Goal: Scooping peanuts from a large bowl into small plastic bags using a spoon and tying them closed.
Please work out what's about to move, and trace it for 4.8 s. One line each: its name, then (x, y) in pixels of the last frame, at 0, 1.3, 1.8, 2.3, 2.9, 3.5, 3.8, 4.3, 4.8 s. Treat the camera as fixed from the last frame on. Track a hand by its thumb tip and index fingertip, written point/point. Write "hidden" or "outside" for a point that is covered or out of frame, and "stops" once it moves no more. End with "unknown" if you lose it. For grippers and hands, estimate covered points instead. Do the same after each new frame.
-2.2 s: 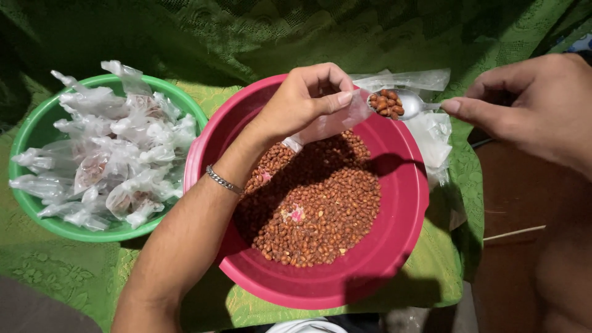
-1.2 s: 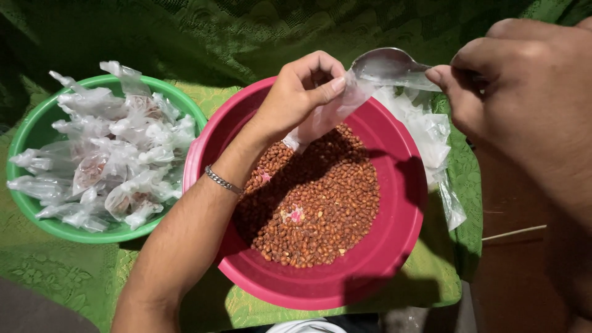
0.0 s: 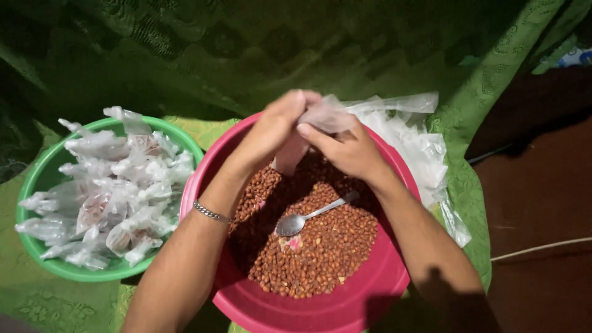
small clear plastic bag: (305, 131) (313, 132) (303, 144) (320, 135) (315, 157) (304, 120) (307, 117) (305, 115) (308, 128)
left hand: (308, 99)/(324, 102) (314, 128)/(305, 139) (311, 132)/(310, 148) (322, 127)/(327, 116) (308, 154)/(305, 150) (301, 130)/(298, 135) (312, 113)/(307, 117) (308, 117)/(304, 114) (311, 128)/(310, 126)
right hand: (295, 128)/(294, 138) (309, 147)/(294, 109) (313, 119)/(313, 127) (318, 133)/(311, 134) (313, 145)/(319, 155) (309, 124)/(313, 136) (303, 133)/(312, 147) (304, 143)/(304, 144) (310, 132)/(313, 128)

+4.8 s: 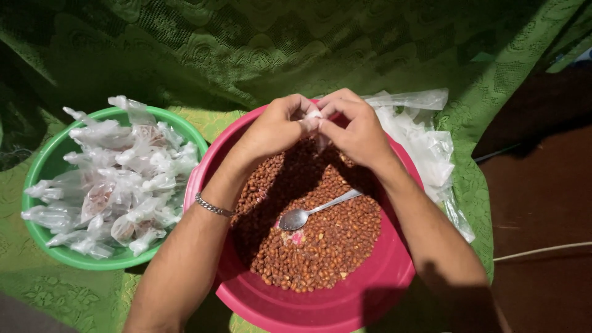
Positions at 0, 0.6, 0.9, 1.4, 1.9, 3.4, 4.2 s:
small clear plastic bag: (314, 122) (332, 127) (332, 131) (322, 128) (285, 112) hidden hidden
left hand: (318, 122)/(316, 120) (328, 123)/(331, 110) (330, 125)/(332, 115) (312, 108)/(314, 98) (271, 93)/(275, 93) (328, 122)/(331, 105) (323, 112)/(327, 100)
right hand: (316, 126)/(319, 122) (335, 117)/(336, 119) (334, 127)/(330, 125) (326, 131)/(319, 124) (313, 136)/(311, 121) (321, 128)/(323, 123) (466, 219)/(474, 218)

